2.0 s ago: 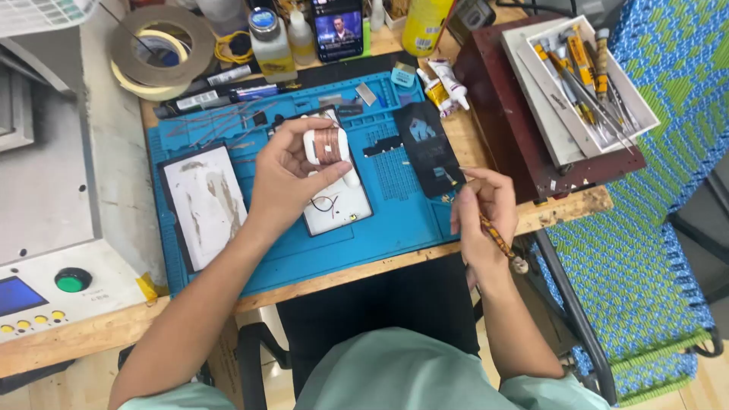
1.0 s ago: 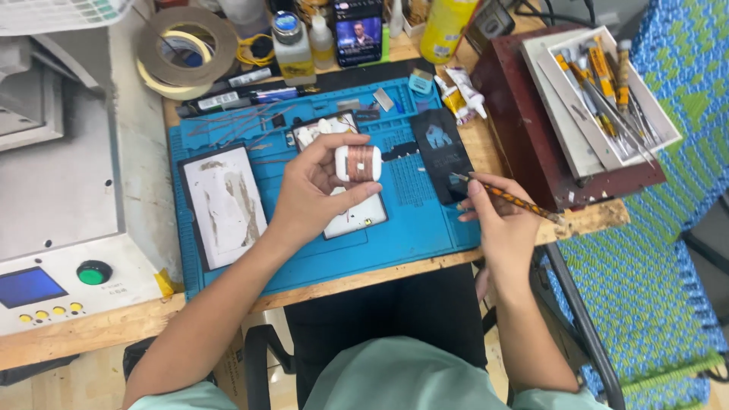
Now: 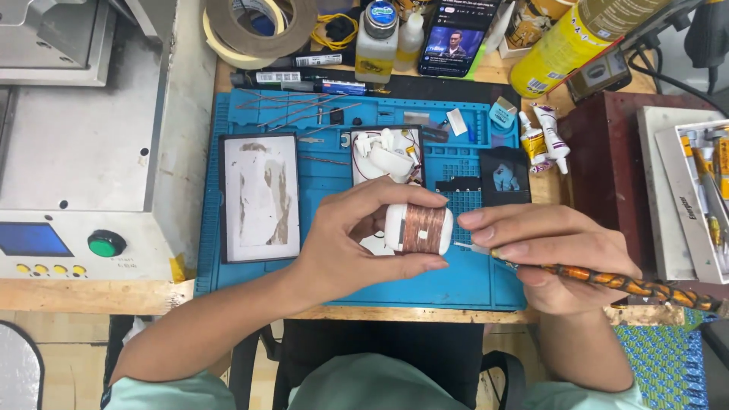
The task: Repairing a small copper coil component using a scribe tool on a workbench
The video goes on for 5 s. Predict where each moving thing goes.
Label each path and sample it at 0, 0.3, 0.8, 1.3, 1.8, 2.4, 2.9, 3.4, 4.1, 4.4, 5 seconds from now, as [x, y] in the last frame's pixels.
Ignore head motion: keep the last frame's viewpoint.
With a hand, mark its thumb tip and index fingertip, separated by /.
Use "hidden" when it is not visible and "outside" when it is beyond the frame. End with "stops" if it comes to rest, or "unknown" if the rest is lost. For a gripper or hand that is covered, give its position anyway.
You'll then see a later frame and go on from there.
white earbud case wrapped in copper wire: [419, 229] [420, 237] [421, 242] [423, 247] [425, 236] [430, 235] [430, 240] [429, 237] [418, 236] stops
scribe tool with orange patterned handle: [598, 279] [595, 283] [589, 292] [583, 302] [577, 283] [537, 246] [530, 243] [525, 238] [506, 240] stops
left hand: [442, 267]/[438, 203] [441, 277]/[438, 210] [446, 282]/[441, 217] [449, 286]/[445, 223] [447, 273]/[446, 212] [447, 266]/[456, 206] [449, 271]/[453, 217] [444, 264]/[449, 217] [433, 253]/[436, 221] stops
right hand: [528, 277]/[503, 252] [520, 283]/[501, 255] [520, 286]/[501, 262] [522, 295]/[506, 272] [532, 278]/[508, 257] [475, 254]/[499, 236] [464, 246]/[496, 236] [459, 242]/[488, 232] [442, 243]/[471, 236] [441, 244]/[466, 236] [439, 242]/[462, 234]

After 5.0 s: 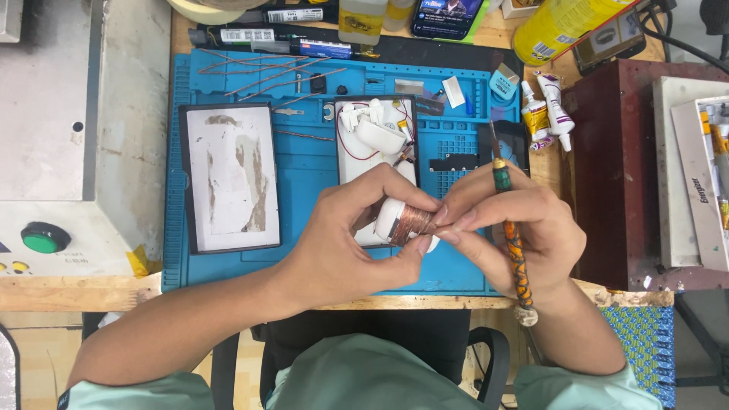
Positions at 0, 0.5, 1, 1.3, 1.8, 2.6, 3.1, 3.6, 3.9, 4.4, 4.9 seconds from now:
white earbud case wrapped in copper wire: [408, 225] [408, 207] [387, 161] [414, 131] [408, 159] [415, 167] [414, 172] stops
scribe tool with orange patterned handle: [511, 231] [541, 207] [508, 195] [476, 176] [463, 185] [470, 198] [468, 202] stops
left hand: [428, 245]/[431, 211] [425, 223]/[427, 194] [397, 160]/[404, 127] [425, 133]/[429, 100] [420, 159]/[422, 132] [425, 170]/[426, 142] [426, 174]/[426, 148] [428, 177]/[430, 152] stops
right hand: [438, 233]/[466, 225] [509, 196]/[504, 179] [448, 169]/[458, 108] [410, 191]/[447, 85] [412, 188]/[422, 118] [417, 195]/[431, 127] stops

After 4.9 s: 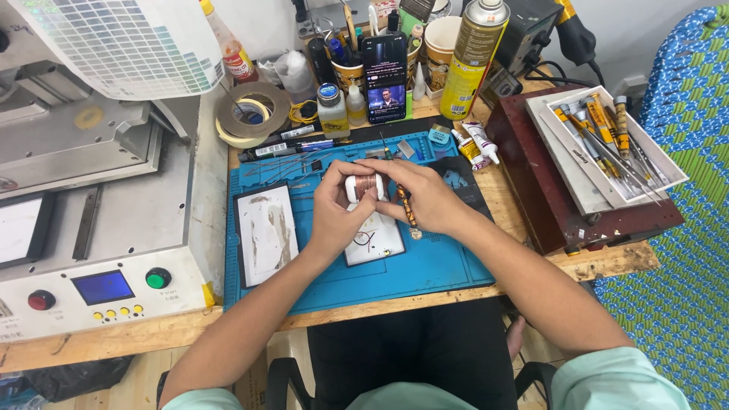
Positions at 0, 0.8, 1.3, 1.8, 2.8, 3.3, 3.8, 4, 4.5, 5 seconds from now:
white earbud case wrapped in copper wire: [364, 188] [364, 188] [364, 188] [364, 188] [364, 189] [364, 190] [362, 189] [354, 185] [364, 204] [366, 217]
scribe tool with orange patterned handle: [403, 198] [403, 200] [404, 200] [404, 200] [404, 200] [405, 201] [407, 196] [430, 174] [511, 256] [518, 242]
left hand: [375, 190]/[369, 173] [375, 191]/[370, 175] [374, 191]/[369, 175] [375, 191]/[370, 176] [374, 192]/[370, 177] [375, 192]/[369, 176] [371, 190]/[365, 173] [363, 184]/[358, 169] [378, 206]/[375, 195] [380, 219]/[378, 212]
right hand: [373, 205]/[363, 160] [373, 205]/[363, 160] [374, 207]/[364, 162] [374, 205]/[363, 160] [375, 206]/[363, 162] [375, 208]/[363, 164] [369, 206]/[360, 154] [396, 167]/[389, 127] [491, 213]/[479, 214] [490, 224]/[470, 240]

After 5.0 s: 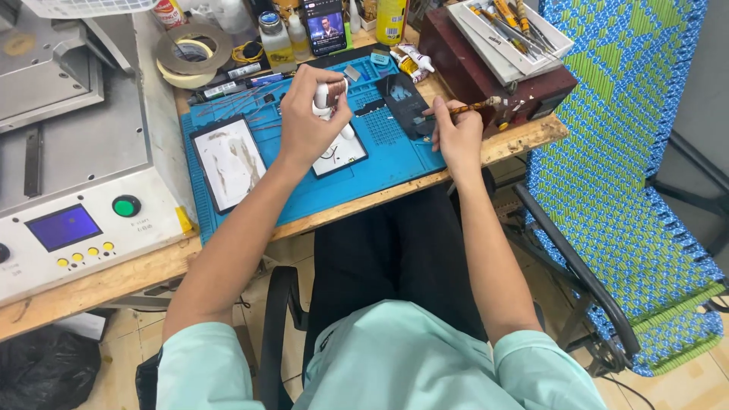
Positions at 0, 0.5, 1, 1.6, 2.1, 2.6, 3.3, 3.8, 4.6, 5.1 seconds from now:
white earbud case wrapped in copper wire: [331, 93] [310, 104] [275, 245] [245, 350] [232, 368] [231, 375] [238, 368] [242, 364] [261, 361] [267, 362]
scribe tool with orange patterned handle: [462, 108] [458, 110] [463, 113] [383, 321] [363, 390] [364, 404] [368, 387] [366, 389] [346, 362] [348, 362]
left hand: [344, 95]/[341, 83] [327, 102]/[321, 89] [284, 242]/[271, 228] [265, 356]/[248, 331] [250, 377]/[237, 350] [253, 383]/[235, 357] [261, 373]/[241, 350] [264, 370]/[246, 345] [282, 372]/[267, 345] [288, 375]/[275, 348]
right hand: [437, 96]/[424, 120] [436, 99]/[425, 123] [433, 106]/[434, 108] [361, 333]/[353, 306] [323, 400]/[327, 353] [322, 402]/[323, 364] [319, 389]/[323, 350] [318, 389]/[323, 352] [310, 370]/[326, 343] [312, 365]/[320, 347]

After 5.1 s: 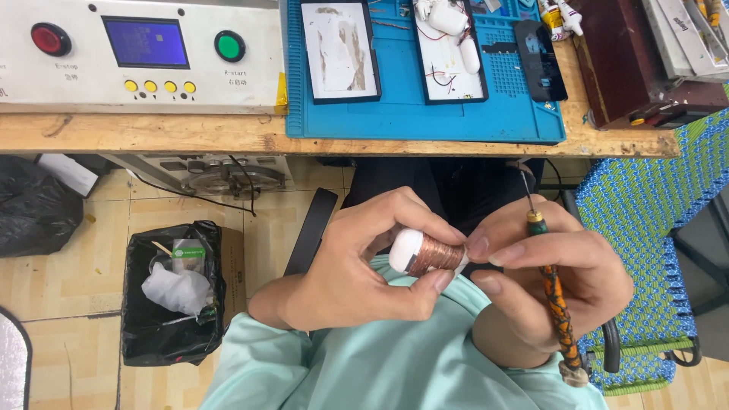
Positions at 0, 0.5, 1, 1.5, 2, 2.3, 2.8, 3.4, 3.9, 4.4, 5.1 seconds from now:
white earbud case wrapped in copper wire: [428, 254] [428, 256] [428, 253] [429, 251] [426, 247] [428, 244] [440, 243] [447, 242] [448, 239] [446, 243] [449, 237]
scribe tool with orange patterned handle: [551, 281] [543, 277] [540, 268] [537, 262] [526, 261] [529, 266] [542, 269] [549, 268] [550, 266] [547, 269] [569, 264]
left hand: [446, 275]/[454, 241] [445, 278]/[454, 239] [442, 273]/[452, 237] [449, 274]/[444, 234] [450, 258]/[443, 229] [449, 251]/[442, 228] [454, 250]/[448, 228] [458, 247]/[455, 225] [457, 246]/[450, 216] [455, 252]/[451, 221] [461, 245]/[452, 215]
right hand: [480, 274]/[508, 256] [472, 255]/[496, 248] [471, 250]/[494, 242] [471, 248]/[488, 239] [463, 242]/[474, 236] [462, 242]/[476, 231] [476, 244]/[491, 233] [489, 240]/[496, 233] [493, 238]/[497, 230] [488, 242]/[497, 234] [509, 243]/[518, 230]

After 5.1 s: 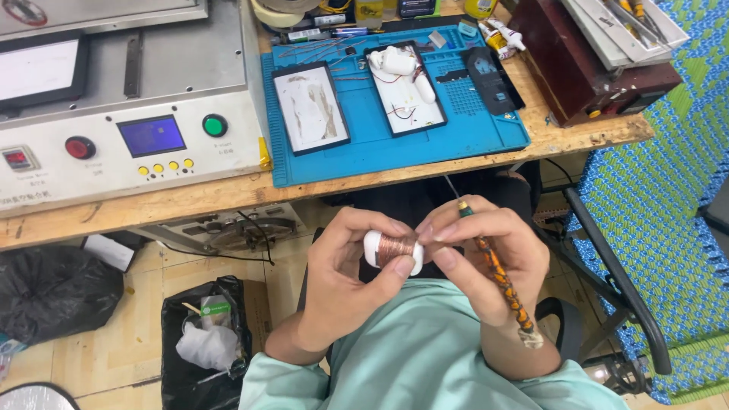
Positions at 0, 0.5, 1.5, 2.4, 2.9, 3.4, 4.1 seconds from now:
white earbud case wrapped in copper wire: [393, 252] [393, 247] [381, 243] [391, 229] [390, 232] [394, 252] [400, 264]
scribe tool with orange patterned handle: [490, 257] [484, 256] [600, 104] [540, 98] [553, 102] [576, 240] [552, 301]
left hand: [411, 257]/[397, 233] [410, 256]/[397, 236] [403, 254]/[392, 226] [411, 247]/[393, 217] [410, 248]/[394, 218] [418, 275]/[402, 237] [424, 285]/[414, 245]
right hand: [439, 248]/[444, 236] [431, 243]/[443, 231] [577, 75]/[563, 60] [515, 87]/[511, 97] [525, 85]/[524, 88] [535, 235]/[524, 221] [485, 306]/[478, 280]

